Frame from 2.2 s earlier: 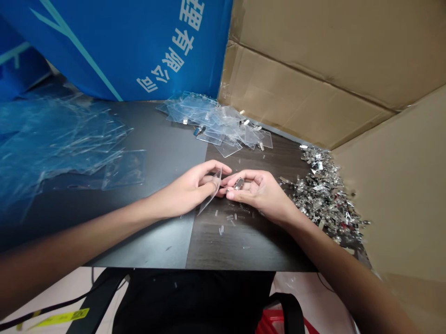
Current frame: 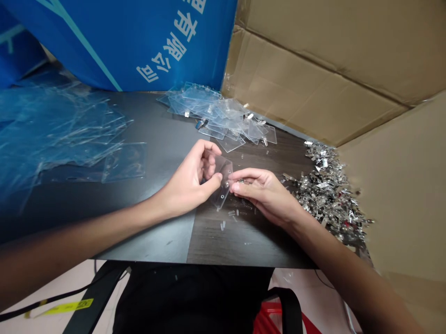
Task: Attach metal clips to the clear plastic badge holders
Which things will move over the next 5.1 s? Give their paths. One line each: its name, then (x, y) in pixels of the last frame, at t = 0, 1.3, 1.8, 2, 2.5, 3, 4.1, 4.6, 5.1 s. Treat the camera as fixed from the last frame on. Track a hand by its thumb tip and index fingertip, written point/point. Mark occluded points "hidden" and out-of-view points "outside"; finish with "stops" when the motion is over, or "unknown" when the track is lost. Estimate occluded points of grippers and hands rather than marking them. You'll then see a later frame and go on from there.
clear plastic badge holder: (221, 181) (220, 175) (224, 175) (217, 173) (207, 87) hidden hidden hidden hidden
silver metal clip: (236, 183) (243, 182) (248, 181) (247, 177) hidden hidden hidden hidden hidden
clear plastic badge holder: hidden hidden hidden hidden hidden hidden hidden (112, 131) (113, 111)
left hand: (226, 181)/(220, 157) (228, 184)/(223, 157) (229, 176)/(225, 157) (220, 158)/(218, 164) (180, 86)/(181, 95) (131, 134)/(119, 121) (125, 127)/(112, 131) (131, 124)/(112, 130) (108, 98)/(105, 108)
right hand: (229, 191)/(230, 179) (226, 194)/(237, 183) (238, 188)/(244, 185) (236, 185)/(241, 179) (250, 159)/(244, 159) (279, 163)/(280, 162) unknown

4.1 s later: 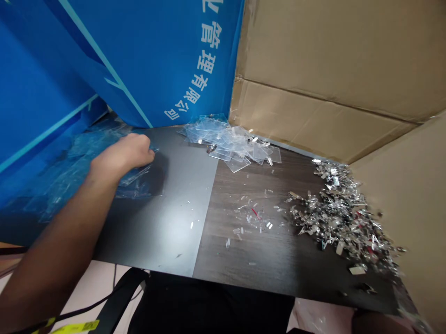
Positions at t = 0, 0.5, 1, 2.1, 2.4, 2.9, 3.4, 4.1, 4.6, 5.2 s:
clear plastic badge holder: hidden (144, 159) (147, 144) (215, 181) (212, 186) (218, 184) (221, 186) (223, 192) (221, 190) (222, 188)
silver metal clip: hidden hidden hidden (263, 178) (258, 176) (250, 173) (240, 189) (234, 194) (236, 198) (242, 201)
left hand: (154, 155)/(144, 158) (158, 152)/(144, 157) (145, 137)/(142, 142) (216, 188)/(219, 154) (219, 186)/(228, 160) (221, 183)/(223, 167) (226, 185)/(223, 170) (230, 193)/(229, 173) (229, 192)/(228, 171) (230, 195)/(228, 168)

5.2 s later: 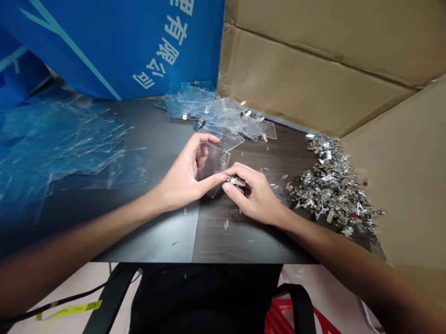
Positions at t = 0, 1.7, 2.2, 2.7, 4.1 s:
clear plastic badge holder: (214, 169) (167, 77) (148, 112) stops
silver metal clip: (236, 182) hidden hidden (156, 99) (156, 99)
left hand: (225, 176)/(221, 144) (158, 107)/(150, 100) (131, 133)/(119, 128) (123, 110)/(114, 122) (121, 130)/(114, 128)
right hand: (224, 184)/(220, 186) (260, 157)/(257, 161) (298, 175)/(290, 168) (300, 164)/(291, 166) (285, 161)/(276, 154)

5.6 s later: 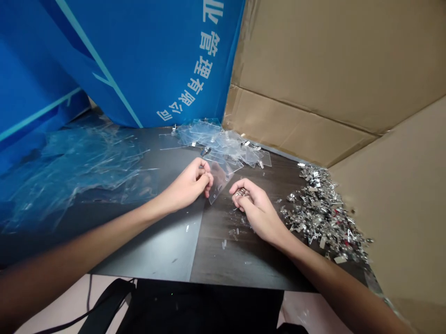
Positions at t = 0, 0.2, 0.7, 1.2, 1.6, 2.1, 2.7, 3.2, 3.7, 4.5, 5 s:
clear plastic badge holder: (220, 180) (228, 188) (229, 197) (217, 186) (212, 184) (213, 190) (215, 194) (215, 200) (218, 198) (216, 185) (221, 186)
silver metal clip: (241, 193) (243, 200) (245, 203) (238, 193) (236, 187) (244, 192) (234, 200) (227, 203) (233, 203) (234, 198) (238, 199)
left hand: (211, 178)/(207, 173) (217, 186)/(212, 177) (233, 206)/(229, 187) (221, 193)/(227, 177) (225, 193)/(225, 174) (217, 191)/(215, 181) (215, 194)/(221, 177) (214, 197)/(215, 187) (219, 197)/(218, 179) (224, 196)/(217, 164) (228, 199)/(219, 168)
right hand: (235, 198)/(230, 196) (229, 200)/(228, 206) (232, 202)/(235, 214) (238, 192)/(223, 187) (234, 190)/(230, 182) (230, 195)/(233, 189) (228, 197)/(229, 199) (223, 200)/(226, 205) (220, 205)/(226, 207) (227, 202)/(224, 200) (228, 200)/(229, 203)

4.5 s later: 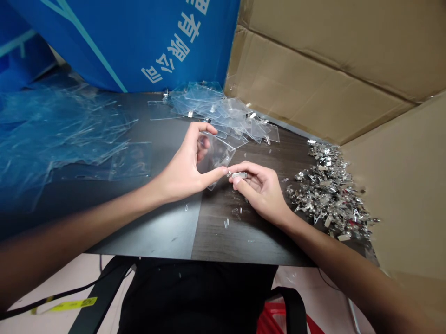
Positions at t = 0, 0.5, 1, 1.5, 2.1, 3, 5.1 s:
clear plastic badge holder: (217, 161) (223, 161) (225, 164) (211, 167) hidden hidden hidden
silver metal clip: hidden hidden hidden hidden (295, 174) (288, 170) (255, 171)
left hand: (226, 173)/(217, 135) (230, 176)/(221, 139) (234, 179)/(225, 142) (214, 153)/(205, 160) (154, 106)/(147, 103) (136, 144)/(136, 122) (135, 201)/(161, 165)
right hand: (229, 179)/(226, 177) (231, 178)/(231, 181) (233, 184)/(239, 184) (238, 175)/(230, 170) (298, 186)/(292, 178) (285, 171)/(286, 177) (245, 167)/(250, 177)

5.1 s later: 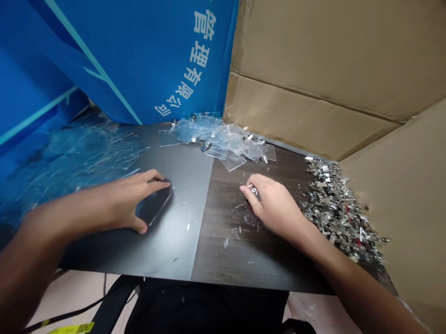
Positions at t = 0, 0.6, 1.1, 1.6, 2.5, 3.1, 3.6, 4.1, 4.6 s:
clear plastic badge holder: (156, 206) (186, 175) (233, 179) (224, 191) (216, 188) (209, 187) (218, 198) (220, 198) (222, 198)
silver metal clip: (253, 190) (257, 178) (246, 194) (243, 200) (241, 194) (239, 192) (239, 193) (233, 197) (232, 197)
left hand: (145, 221)/(169, 186) (189, 166)/(195, 172) (220, 176)/(218, 164) (230, 200)/(233, 160) (220, 190)/(222, 171) (225, 189)/(225, 175) (219, 196)/(216, 183) (220, 195)/(209, 179) (225, 193)/(212, 179)
right hand: (243, 186)/(249, 196) (249, 176)/(247, 184) (233, 191)/(226, 194) (230, 198)/(235, 213) (239, 189)/(232, 196) (237, 192)/(233, 192) (237, 195)/(230, 194) (231, 197)/(232, 205) (229, 197)/(230, 208)

